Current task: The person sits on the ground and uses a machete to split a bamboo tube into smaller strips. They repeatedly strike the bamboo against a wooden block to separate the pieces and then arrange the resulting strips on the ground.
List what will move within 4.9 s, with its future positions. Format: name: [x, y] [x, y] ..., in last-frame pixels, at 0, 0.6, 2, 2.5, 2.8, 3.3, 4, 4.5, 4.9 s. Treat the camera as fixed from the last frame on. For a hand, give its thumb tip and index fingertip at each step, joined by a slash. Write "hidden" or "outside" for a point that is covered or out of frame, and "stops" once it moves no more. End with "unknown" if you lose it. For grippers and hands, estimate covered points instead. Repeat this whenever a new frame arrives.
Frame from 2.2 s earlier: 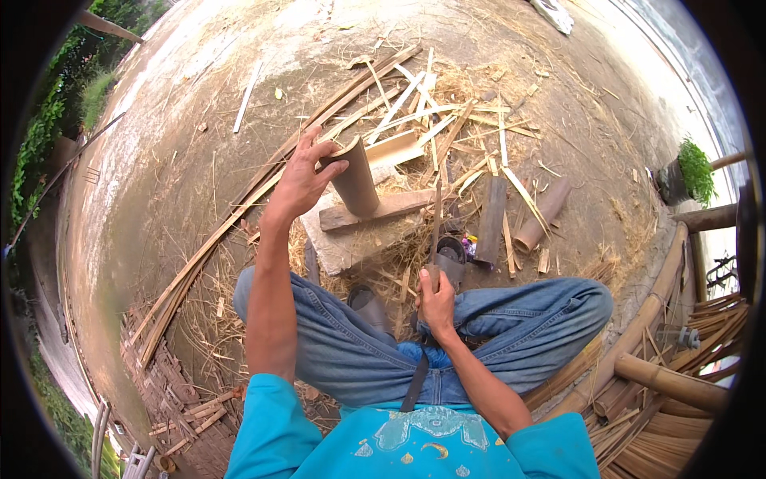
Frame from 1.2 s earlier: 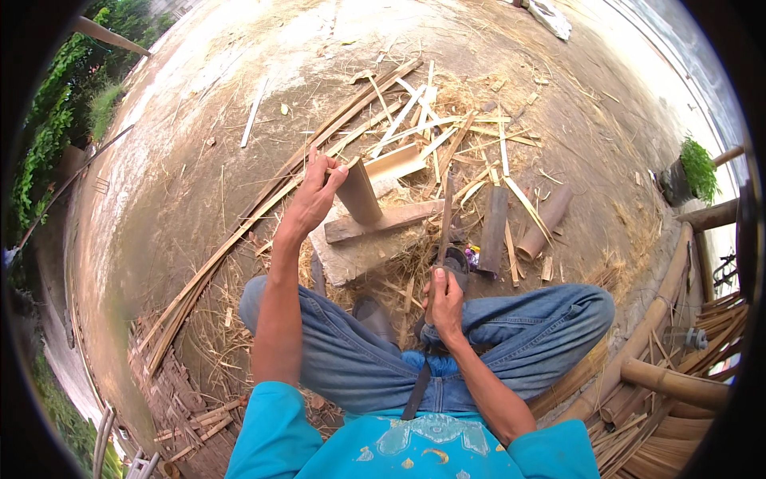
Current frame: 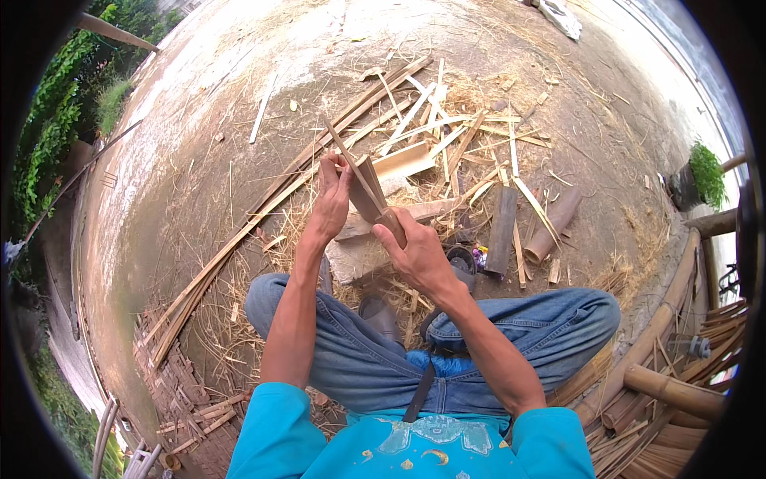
machete with wooden handle: [365, 186] [369, 188] [358, 193] [357, 203] [367, 196] [365, 196] [369, 212] [369, 202] [391, 198]
brown bamboo tube mallet: [553, 225] [553, 225] [553, 225] [553, 225] [558, 221] [462, 152] [336, 127] [414, 128] [469, 192]
left hand: [346, 164]/[347, 166] [287, 127]/[280, 87] [353, 242]/[382, 225] [356, 238]/[385, 246] [365, 238]/[394, 247] [367, 232]/[394, 242] [373, 235]/[395, 248] [369, 225]/[396, 238] [398, 229]/[427, 231]
right hand: [377, 229]/[388, 214] [380, 223]/[392, 223] [364, 229]/[380, 228] [529, 223]/[539, 228] [529, 238]/[547, 251] [488, 216]/[507, 178] [435, 173]/[416, 101] [452, 193]/[467, 137] [462, 215]/[474, 199]

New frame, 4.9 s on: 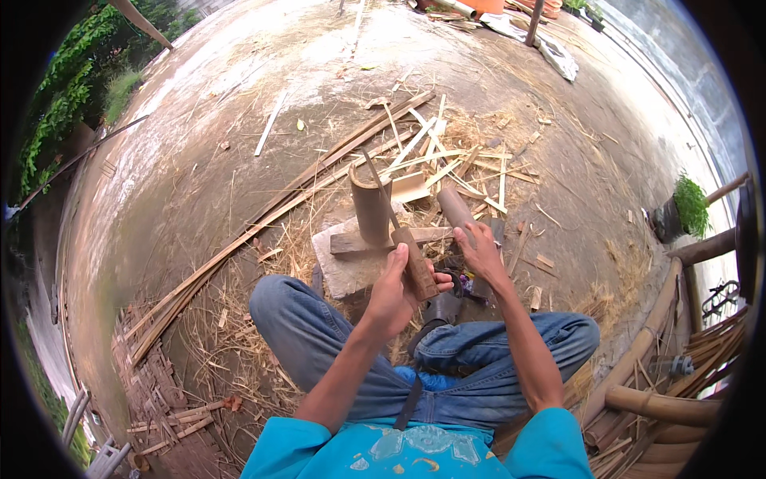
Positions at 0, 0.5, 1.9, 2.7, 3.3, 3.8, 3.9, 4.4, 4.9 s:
machete with wooden handle: [393, 218] [417, 208] [403, 238] [427, 256] [391, 211] [371, 208] [369, 208] stops
brown bamboo tube mallet: [461, 218] [471, 230] stops
wide pale bamboo strip: hidden hidden [400, 184] [424, 199] stops
left hand: [397, 246]/[423, 250] [387, 215]/[360, 192] [373, 186]/[360, 182] [368, 192]/[355, 184] [360, 186]/[358, 185] [356, 187]/[356, 189] [355, 188]/[355, 189] [354, 188]/[354, 190] [349, 186]/[335, 174]
right hand: [453, 240]/[464, 227] [429, 240]/[440, 249] [415, 261]/[425, 252] [417, 265]/[430, 269] [391, 241]/[394, 249] [371, 244]/[384, 251] [370, 245]/[382, 252] [371, 244]/[384, 252] [372, 238]/[387, 250]

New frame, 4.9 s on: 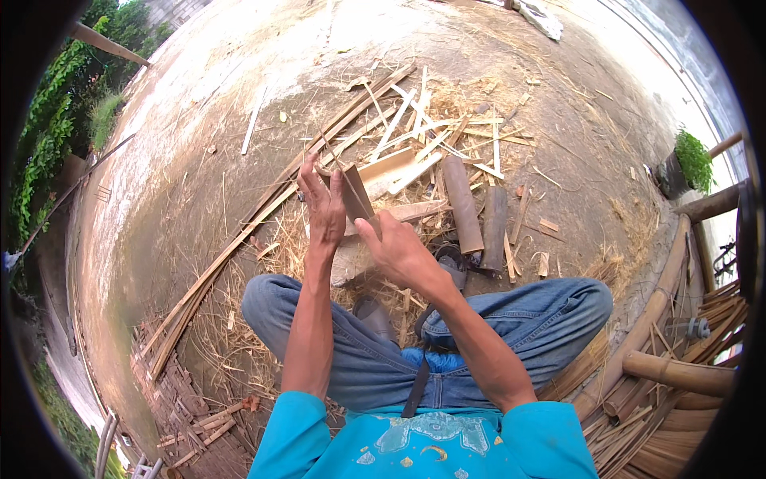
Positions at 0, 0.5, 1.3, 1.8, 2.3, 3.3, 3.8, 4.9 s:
machete with wooden handle: [354, 194] [357, 193] [362, 207] [363, 207] [363, 211] [376, 205] [396, 189] [412, 216]
brown bamboo tube mallet: [462, 204] [462, 204] [465, 199] [445, 106] [345, 125] [447, 203] stops
left hand: [333, 169]/[319, 158] [363, 247]/[398, 234] [367, 247]/[403, 253] [365, 245]/[400, 253] [365, 248]/[401, 258] [393, 240]/[428, 246] [358, 186]/[344, 170] [350, 178]/[333, 167]
right hand: [361, 220]/[381, 231] [359, 223]/[386, 236] [460, 242]/[483, 222] [462, 186]/[490, 146] [415, 182]/[410, 112] [418, 216]/[414, 226] [407, 221]/[426, 226] [420, 243]/[440, 245]

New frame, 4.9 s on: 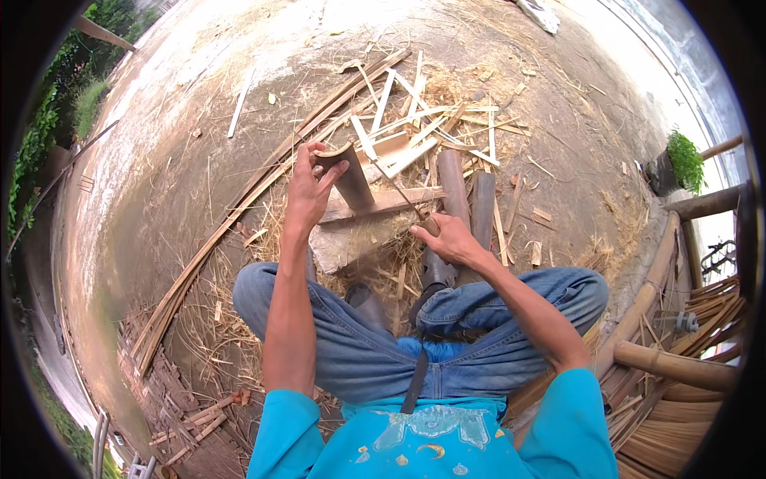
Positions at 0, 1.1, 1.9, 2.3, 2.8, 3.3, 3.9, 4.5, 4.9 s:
machete with wooden handle: [407, 201] [358, 180] [365, 181] [364, 182] [367, 199] [360, 192] [360, 192] [362, 218] [368, 239]
split bamboo half-tube: [348, 180] [358, 183] [367, 178] [370, 182] [372, 173] [347, 168] [338, 174] [339, 196] [336, 227]
brown bamboo tube mallet: [454, 194] [454, 194] [454, 194] [454, 194] [454, 194] [457, 191] [417, 19] [399, 157] [443, 177]
left hand: [346, 161]/[326, 150] [339, 156]/[333, 162] [296, 90]/[300, 66] [352, 82]/[342, 57] [385, 240]/[406, 237] [372, 232]/[392, 250] [372, 229]/[391, 249] [370, 247]/[387, 264] [372, 256]/[389, 268]
right hand: [415, 230]/[434, 232] [369, 219]/[381, 225] [376, 211]/[392, 231] [372, 206]/[386, 229] [421, 191]/[409, 201] [448, 231]/[469, 223] [438, 144]/[459, 62] [448, 177]/[416, 132] [456, 223]/[464, 178]

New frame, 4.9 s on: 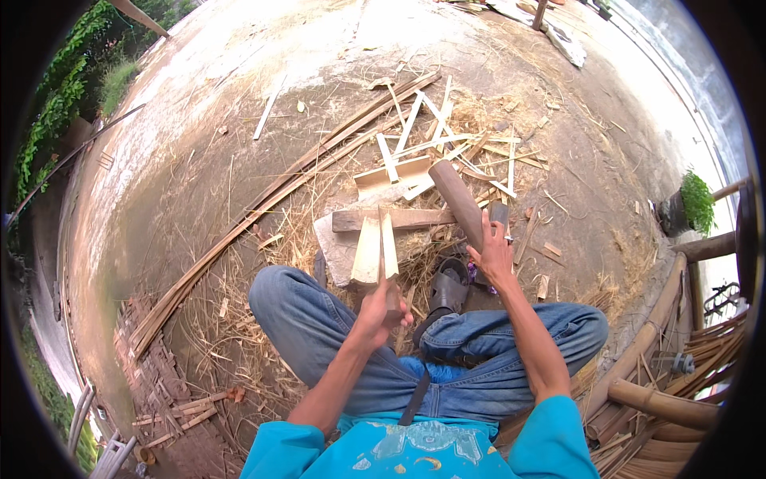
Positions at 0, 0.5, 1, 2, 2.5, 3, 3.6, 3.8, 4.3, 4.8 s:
machete with wooden handle: [382, 257] [380, 254] [383, 252] [402, 252] [424, 232] [401, 179] [387, 176] [387, 176] [387, 175] [393, 176]
split bamboo half-tube: [366, 251] [366, 251] [366, 251] [353, 244] [344, 180] [378, 192] [375, 191] [375, 189] [376, 189] [383, 198]
narrow dark-backed bamboo strip: [390, 245] [395, 232] [430, 178] [416, 174] [416, 174] hidden hidden hidden hidden hidden
left hand: [384, 275]/[400, 288] [374, 266]/[392, 280] [378, 267]/[397, 280] [318, 280]/[336, 247] [339, 176]/[341, 176] [383, 190]/[381, 186] [383, 185]/[385, 178] [383, 185]/[384, 179] [383, 185]/[385, 179] [388, 194]/[389, 187]
right hand: [468, 250]/[480, 207] [399, 243]/[398, 230] [461, 159]/[461, 169] [410, 263]/[395, 273] [418, 259]/[415, 252] [400, 209]/[400, 187] [390, 199]/[385, 172] [389, 197]/[385, 171] [391, 197]/[391, 170] [395, 201]/[405, 170]

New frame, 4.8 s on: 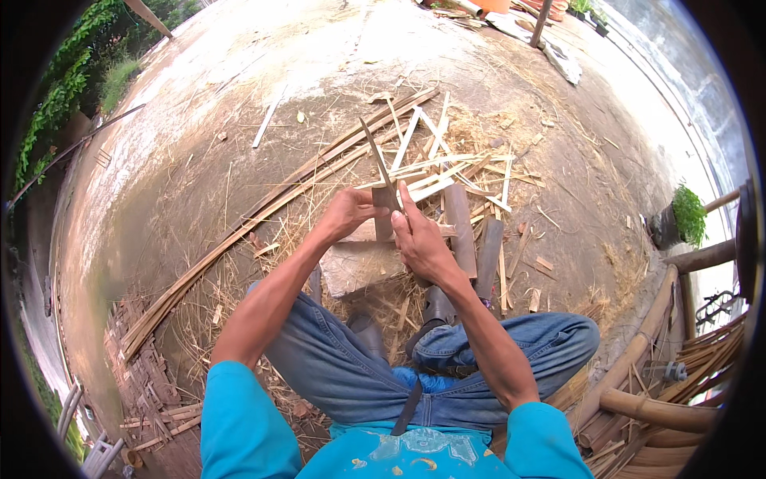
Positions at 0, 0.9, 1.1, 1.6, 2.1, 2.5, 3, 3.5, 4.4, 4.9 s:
machete with wooden handle: [391, 192] [412, 200] [424, 186] [402, 196] [456, 220] [434, 259] [456, 272] [456, 275] [455, 275] [464, 270]
split bamboo half-tube: [382, 213] [387, 210] [385, 189] [383, 203] [383, 209] [381, 208] hidden hidden [390, 183] [392, 172]
dark bamboo strip: hidden hidden hidden hidden hidden [432, 203] [432, 203] [436, 187] [401, 166] [414, 160]
left hand: [385, 209]/[386, 202] [323, 237]/[307, 234] [320, 242]/[306, 241] [384, 215]/[381, 207] [386, 215]/[379, 215] [384, 209]/[379, 208] [414, 220]/[397, 194] [410, 213]/[408, 194] [400, 197]/[378, 190] [393, 195]/[375, 178]
right hand: [393, 216]/[403, 186] [411, 229]/[418, 225] [408, 232]/[414, 240] [402, 226]/[412, 231] [449, 246]/[456, 250] [421, 279]/[428, 286] [441, 288]/[443, 297] [441, 290]/[443, 299] [440, 290]/[442, 300] [445, 284]/[447, 293]

